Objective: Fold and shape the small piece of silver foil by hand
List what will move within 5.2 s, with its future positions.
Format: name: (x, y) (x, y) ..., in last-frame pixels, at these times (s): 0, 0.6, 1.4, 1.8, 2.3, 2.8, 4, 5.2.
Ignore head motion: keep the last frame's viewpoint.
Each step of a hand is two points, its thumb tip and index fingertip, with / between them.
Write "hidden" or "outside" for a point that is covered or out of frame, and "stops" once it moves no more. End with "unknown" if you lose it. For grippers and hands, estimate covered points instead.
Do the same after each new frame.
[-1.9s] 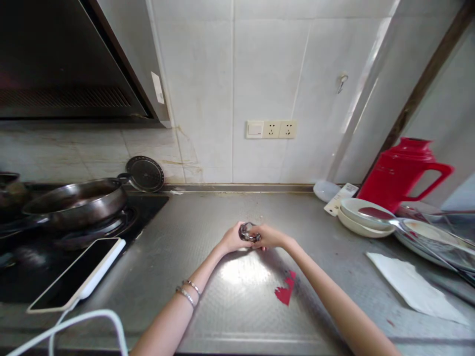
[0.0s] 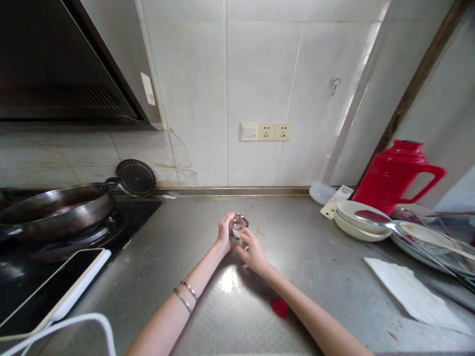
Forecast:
small folded white tissue: (237, 232) (235, 235) (238, 245) (238, 238) (241, 235) (241, 244) (243, 241) (242, 240)
left hand: (234, 215)/(237, 216) (233, 215)/(236, 216) (236, 219)/(246, 227) (233, 218)/(237, 221) (233, 218)/(241, 219) (237, 221)/(245, 224) (239, 220)/(246, 226) (236, 218)/(242, 221)
right hand: (240, 247)/(230, 240) (240, 245)/(231, 237) (247, 247)/(242, 249) (241, 254)/(232, 246) (240, 245)/(240, 249) (251, 245)/(242, 246) (250, 243)/(242, 245) (249, 244)/(236, 244)

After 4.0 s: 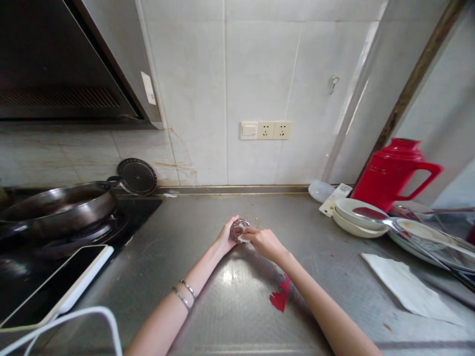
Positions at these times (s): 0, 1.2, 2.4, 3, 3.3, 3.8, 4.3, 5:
small folded white tissue: (243, 237) (241, 237) (234, 232) (243, 232) (242, 240) (238, 234) (239, 235) (235, 234)
left hand: (239, 217)/(245, 223) (236, 215)/(242, 218) (231, 212)/(238, 218) (228, 210)/(243, 214) (232, 213)/(244, 225) (231, 210)/(239, 219) (231, 214)/(240, 215) (233, 214)/(239, 218)
right hand: (250, 240)/(242, 242) (248, 240)/(236, 240) (240, 244)/(233, 235) (246, 237)/(239, 233) (248, 242)/(238, 241) (239, 240)/(234, 237) (244, 240)/(236, 236) (245, 239)/(236, 237)

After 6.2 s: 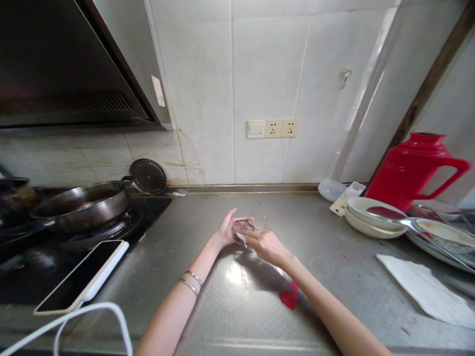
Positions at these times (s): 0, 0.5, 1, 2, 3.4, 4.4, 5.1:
small folded white tissue: (241, 238) (245, 230) (245, 227) (242, 227) (243, 230) (246, 234) (247, 235)
left hand: (237, 209)/(253, 221) (241, 213)/(247, 215) (242, 212)/(248, 213) (239, 211)/(243, 214) (239, 216)/(245, 216) (240, 213)/(246, 214) (241, 212)/(252, 218)
right hand: (248, 243)/(246, 245) (253, 239)/(245, 235) (249, 237)/(248, 238) (243, 239)/(239, 235) (244, 240)/(239, 236) (246, 239)/(241, 238) (253, 239)/(245, 237)

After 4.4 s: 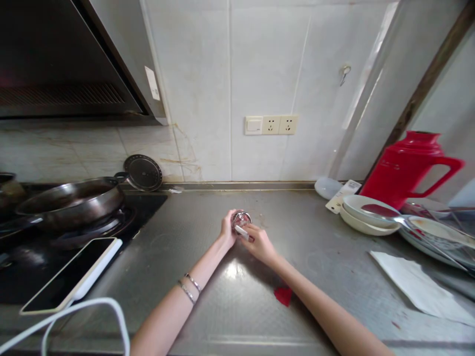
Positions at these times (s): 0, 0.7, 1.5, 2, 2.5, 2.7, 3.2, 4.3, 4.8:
small shiny scalloped dish: (241, 222) (238, 226) (241, 224) (238, 223) (241, 221) (239, 225) (241, 229) (244, 231) (244, 232)
small folded white tissue: (242, 231) (242, 233) (243, 226) (261, 211) (263, 215) (262, 216) (255, 218) (254, 218) (256, 214)
left hand: (236, 211)/(242, 212) (237, 209)/(248, 216) (237, 213)/(241, 214) (231, 211)/(240, 214) (235, 211)/(245, 217) (235, 213)/(249, 223) (237, 216)/(251, 226) (240, 218)/(253, 229) (240, 218)/(257, 231)
right hand: (241, 236)/(236, 236) (248, 237)/(241, 235) (238, 231)/(240, 241) (261, 211)/(260, 218) (264, 212)/(266, 222) (263, 212)/(267, 225) (255, 222)/(254, 214) (254, 219)/(252, 223) (259, 215)/(258, 216)

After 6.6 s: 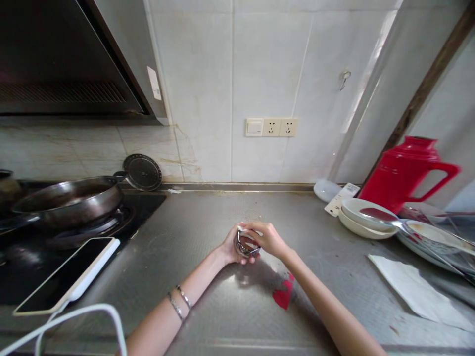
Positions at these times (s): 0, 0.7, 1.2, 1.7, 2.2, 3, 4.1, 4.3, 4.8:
small shiny scalloped dish: (249, 242) (248, 242) (245, 235) (240, 230) (236, 228) (232, 225) (233, 226) stops
small folded white tissue: (251, 231) (250, 229) (252, 226) (249, 227) (243, 229) (234, 234) (243, 228) (240, 230) (241, 233)
left hand: (244, 222)/(258, 245) (241, 221)/(257, 244) (236, 218)/(255, 234) (230, 217)/(247, 227) (226, 217)/(240, 224) (223, 219)/(231, 221) (225, 218)/(236, 220) (225, 219)/(235, 220) (229, 218)/(239, 221)
right hand: (247, 231)/(240, 231) (248, 229)/(241, 228) (251, 225)/(246, 224) (251, 230)/(245, 228) (248, 233)/(242, 228) (242, 241)/(233, 237) (252, 237)/(239, 234) (250, 239)/(238, 236) (241, 241)/(238, 233)

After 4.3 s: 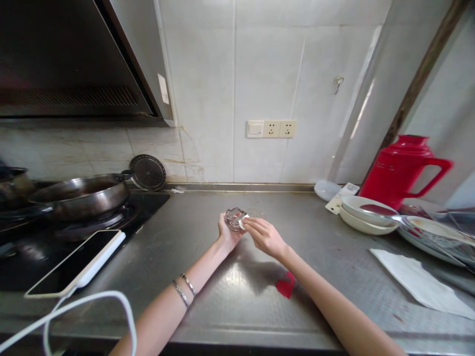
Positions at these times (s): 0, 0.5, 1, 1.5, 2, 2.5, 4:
small folded white tissue: (243, 222) (244, 224) (250, 225) (248, 217) (244, 221) (234, 229) (237, 226)
right hand: (252, 229)/(240, 227) (243, 232)/(241, 224) (248, 231)/(243, 225) (251, 232)/(243, 224) (251, 226)/(244, 222) (239, 238)/(231, 231) (238, 235)/(234, 225)

